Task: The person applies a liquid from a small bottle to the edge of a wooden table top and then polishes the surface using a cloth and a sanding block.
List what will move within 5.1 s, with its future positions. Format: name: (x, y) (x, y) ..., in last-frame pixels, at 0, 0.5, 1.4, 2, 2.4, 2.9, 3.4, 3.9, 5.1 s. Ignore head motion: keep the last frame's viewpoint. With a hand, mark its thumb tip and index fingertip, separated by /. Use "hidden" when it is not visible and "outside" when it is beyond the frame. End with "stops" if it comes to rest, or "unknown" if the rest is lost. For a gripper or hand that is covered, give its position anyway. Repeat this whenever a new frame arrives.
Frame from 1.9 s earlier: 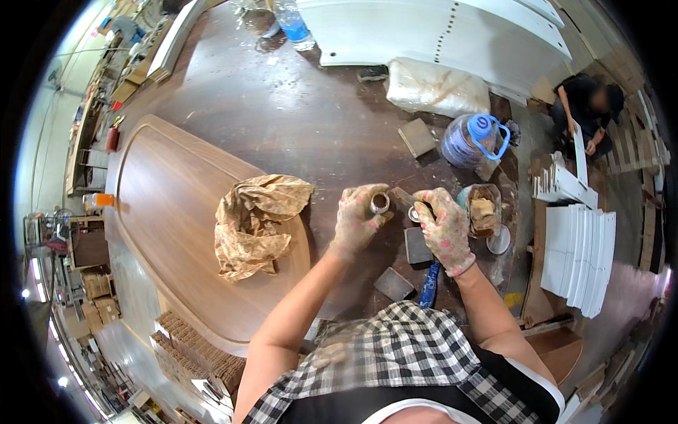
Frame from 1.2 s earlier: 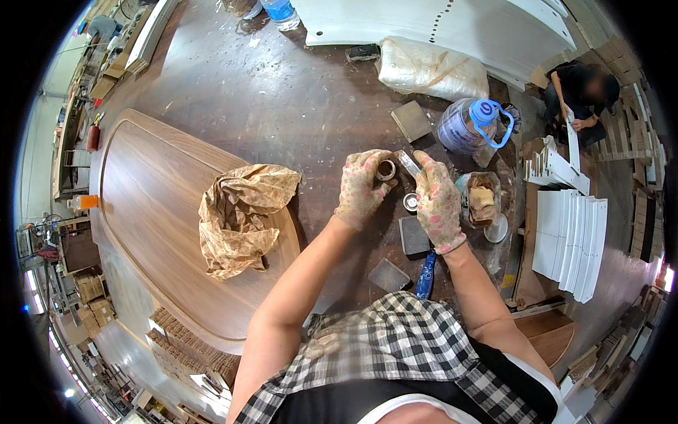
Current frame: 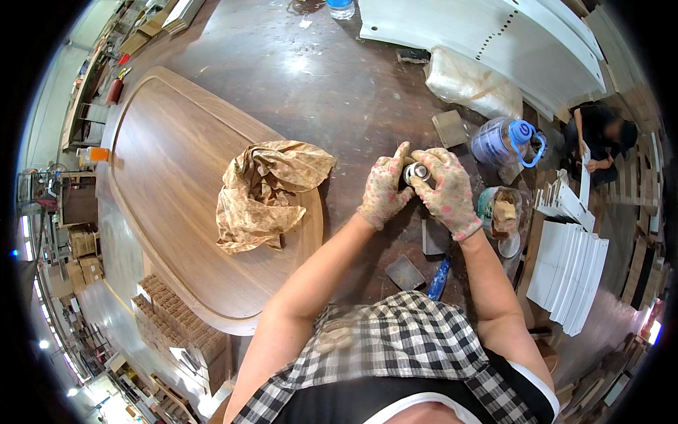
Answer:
oval wooden table top: (197, 191) (197, 191) (197, 191) (197, 191) (197, 191) (197, 191) (215, 199) (211, 198) (230, 178)
stained tan cloth: (265, 193) (265, 193) (265, 193) (265, 193) (265, 193) (254, 241) (187, 275) (206, 293) (225, 296)
yellowish sponge pad: (504, 212) (504, 212) (504, 212) (504, 212) (504, 212) (504, 212) (504, 212) (504, 212) (464, 200)
left hand: (412, 187)/(406, 142) (410, 188)/(407, 142) (415, 184)/(408, 141) (410, 182)/(410, 141) (304, 163)/(279, 134) (226, 225)/(220, 214) (154, 280)/(151, 276) (186, 280)/(201, 272) (205, 280)/(210, 285)
right hand: (417, 177)/(416, 156) (418, 178)/(424, 156) (417, 181)/(414, 162) (415, 175)/(416, 158) (420, 181)/(432, 149) (365, 237)/(357, 224) (317, 240)/(344, 211) (316, 231)/(355, 208) (465, 222)/(482, 192)

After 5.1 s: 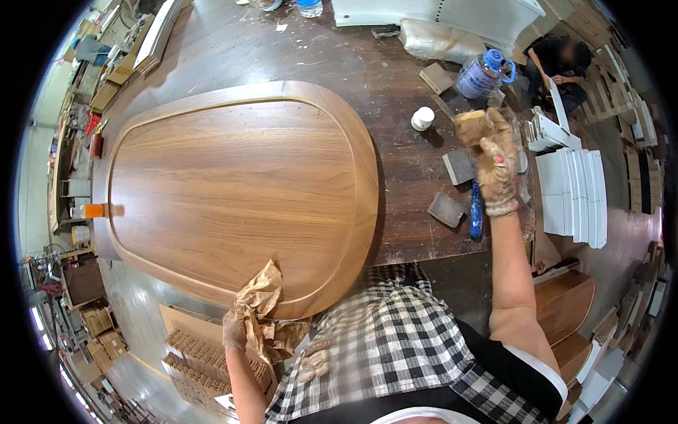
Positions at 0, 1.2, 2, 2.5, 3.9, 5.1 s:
oval wooden table top: (238, 193) (251, 186) stops
stained tan cloth: (265, 313) (262, 211) (261, 209) (255, 214) (262, 202) (262, 200)
yellowish sponge pad: (472, 127) (380, 117) (386, 237) (383, 259) (351, 302) (234, 300)
left hand: (239, 302)/(245, 306) (246, 198)/(244, 187) (243, 193)/(243, 185) (266, 194)/(256, 186) (273, 184)/(271, 173) (282, 183)/(280, 169)
right hand: (482, 141)/(485, 115) (376, 131)/(381, 110) (383, 237)/(391, 216) (372, 267)/(386, 248) (331, 301)/(351, 299) (226, 300)/(238, 297)

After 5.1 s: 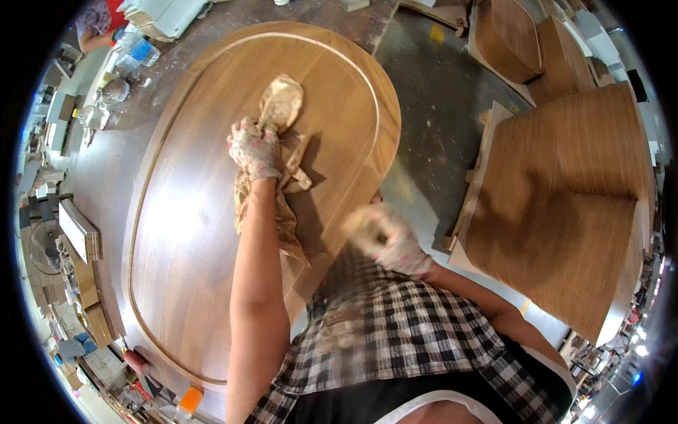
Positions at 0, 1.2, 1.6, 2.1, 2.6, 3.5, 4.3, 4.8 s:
stained tan cloth: (273, 159) (256, 57) (299, 86) (320, 148) (280, 213) (267, 257) (282, 241) (283, 235)
yellowish sponge pad: (362, 225) (438, 163) (445, 166) (454, 171) (422, 159) (417, 71) (395, 52) (389, 57)
left hand: (269, 125)/(255, 121) (272, 34)/(268, 27) (366, 66)/(364, 62) (406, 175)/(412, 170) (359, 259)/(368, 242) (316, 254)/(317, 220) (328, 239)/(327, 199) (335, 227)/(331, 189)
right hand: (359, 238)/(360, 215) (434, 169)/(441, 159) (441, 171)/(449, 159) (451, 177)/(461, 162) (422, 171)/(430, 147) (415, 80)/(418, 62) (389, 65)/(393, 52) (386, 69)/(388, 59)

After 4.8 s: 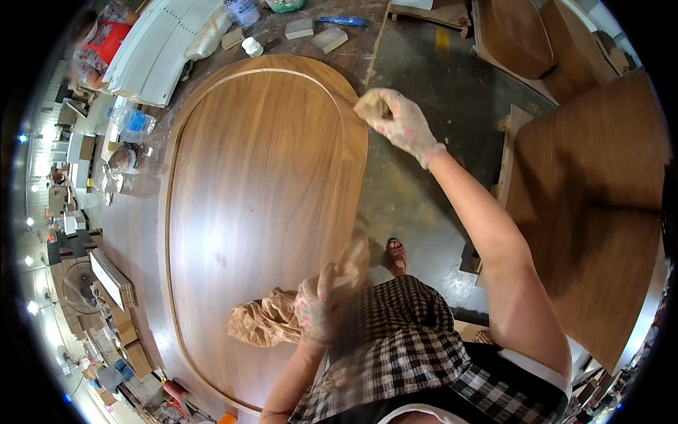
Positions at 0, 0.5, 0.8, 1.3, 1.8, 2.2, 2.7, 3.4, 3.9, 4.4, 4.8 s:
stained tan cloth: (288, 310) (288, 303) (285, 321) (281, 345) (267, 364) (259, 370) (260, 369) (259, 379) (272, 401) (273, 404) (296, 422)
yellowish sponge pad: (370, 107) (363, 126) (363, 157) (354, 164) (360, 167) (359, 312) (352, 358) (349, 351) (350, 386) (333, 407) (313, 408)
left hand: (339, 294)/(328, 264) (340, 278)/(330, 261) (328, 308)/(322, 305) (322, 318)/(317, 311) (300, 342)/(292, 346) (288, 342)/(281, 345) (287, 341)/(279, 343) (275, 357)/(273, 357) (290, 407)/(280, 404) (270, 413)/(267, 409) outside
right hand: (368, 123)/(368, 109) (362, 144)/(364, 127) (363, 174)/(361, 155) (356, 186)/(352, 173) (355, 186)/(358, 174) (357, 318)/(357, 302) (357, 356)/(349, 347) (352, 360)/(348, 350) (349, 391)/(349, 385) (336, 407)/(334, 402) (321, 411)/(312, 406)

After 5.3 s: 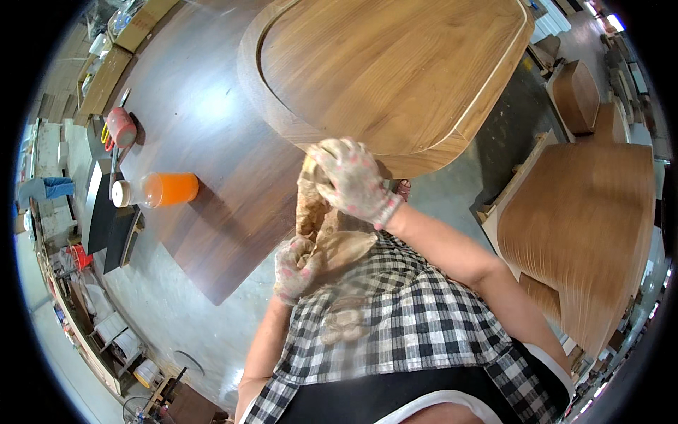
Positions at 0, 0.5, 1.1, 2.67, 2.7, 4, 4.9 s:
stained tan cloth: (323, 228) (322, 233) (294, 152) (461, 68) (466, 63) (405, 148) (397, 154)
yellowish sponge pad: (317, 159) (435, 192) (455, 186) (497, 219) (496, 220) (500, 89) (483, 77)
left hand: (318, 255)/(312, 253) (305, 225)/(301, 222) (299, 159)/(292, 144) (478, 82)/(486, 72) (484, 74)/(490, 65) (410, 163)/(412, 152) (402, 172)/(405, 153)
right hand: (322, 186)/(312, 151) (432, 208)/(435, 181) (448, 201)/(461, 177) (493, 222)/(499, 215) (493, 223)/(498, 216) (494, 94)/(501, 82) (483, 91)/(486, 70)

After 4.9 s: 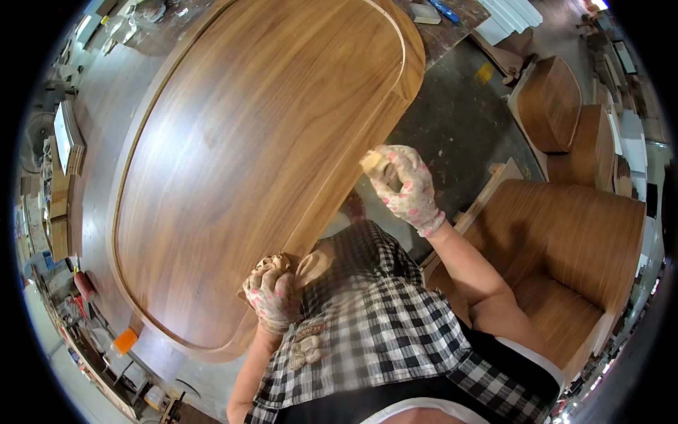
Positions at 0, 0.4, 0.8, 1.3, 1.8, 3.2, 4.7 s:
stained tan cloth: (286, 271) (287, 271) (287, 270) (284, 270) (285, 273) (343, 174) (281, 305)
yellowish sponge pad: (375, 163) (379, 162) (351, 213) (375, 168) (414, 104) (468, 119) (384, 127)
left hand: (294, 283)/(290, 274) (294, 283)/(292, 275) (295, 281)/(293, 275) (294, 280)/(290, 274) (289, 280)/(288, 277) (370, 225)/(375, 211) (265, 310)/(267, 299)
right hand: (376, 182)/(378, 154) (385, 170)/(388, 148) (361, 217)/(362, 192) (382, 175)/(385, 153) (410, 113)/(417, 96) (466, 127)/(471, 111) (386, 136)/(378, 111)

